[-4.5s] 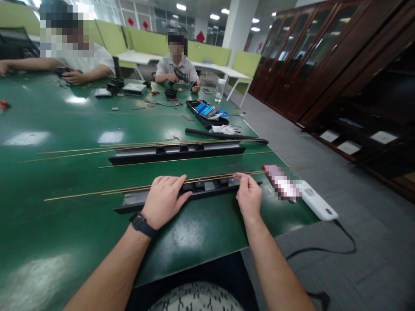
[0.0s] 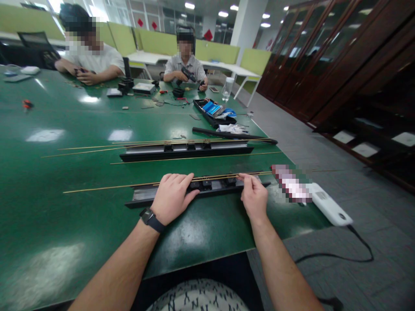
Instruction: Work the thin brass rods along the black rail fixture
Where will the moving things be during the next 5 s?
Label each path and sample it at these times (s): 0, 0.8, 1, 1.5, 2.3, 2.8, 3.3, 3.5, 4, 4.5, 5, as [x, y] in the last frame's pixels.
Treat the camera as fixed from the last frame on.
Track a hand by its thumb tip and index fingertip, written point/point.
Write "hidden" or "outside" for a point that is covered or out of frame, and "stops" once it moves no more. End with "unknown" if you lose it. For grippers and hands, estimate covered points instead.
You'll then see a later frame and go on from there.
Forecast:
thin brass rod: [248, 175] [250, 174] [253, 174] [253, 174] [256, 174] [257, 174] [254, 174] [253, 173] [251, 173] [250, 174] [246, 174]

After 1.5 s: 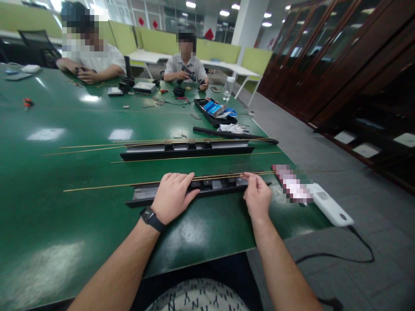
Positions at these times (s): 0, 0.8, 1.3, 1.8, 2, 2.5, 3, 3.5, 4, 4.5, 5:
thin brass rod: [254, 174] [257, 174] [258, 174] [255, 173] [254, 173] [252, 173] [251, 173] [247, 173] [244, 174] [242, 175] [239, 175]
right hand: [253, 175]/[244, 174] [254, 174]/[245, 174] [252, 175]/[244, 174] [251, 176]/[243, 174] [248, 176]/[240, 174] [250, 176]/[243, 174] [249, 176]/[243, 173] [247, 176]/[240, 173] [244, 177]/[237, 174] [246, 176]/[239, 175] [250, 175]/[241, 175]

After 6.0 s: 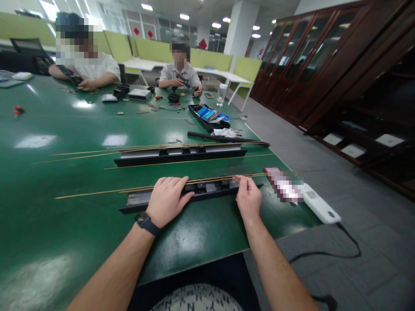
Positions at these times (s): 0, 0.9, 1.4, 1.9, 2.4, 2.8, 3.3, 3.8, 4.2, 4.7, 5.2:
thin brass rod: [226, 178] [219, 178] [219, 179] [218, 179] [213, 179] [212, 180] [209, 180] [206, 180] [203, 181] [201, 182] [200, 180]

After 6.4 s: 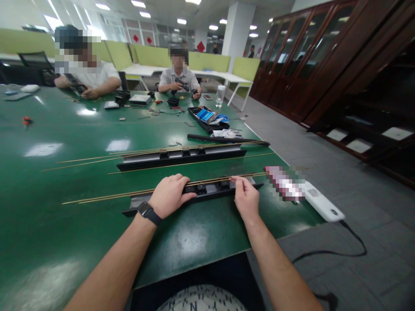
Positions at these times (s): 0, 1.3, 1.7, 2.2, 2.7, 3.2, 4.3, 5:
thin brass rod: [196, 181] [189, 184] [185, 185] [182, 186] [177, 187] [173, 187] [156, 191] [152, 193]

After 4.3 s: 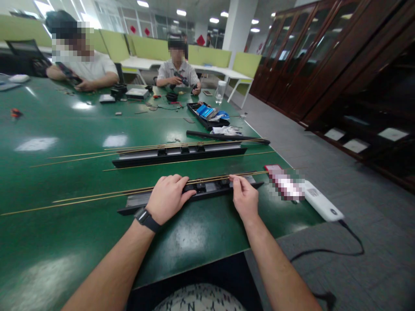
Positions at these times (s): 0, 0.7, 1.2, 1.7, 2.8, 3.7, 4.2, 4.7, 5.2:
thin brass rod: [153, 189] [149, 191] [147, 191] [146, 192] [138, 193] [138, 194] [145, 192] stops

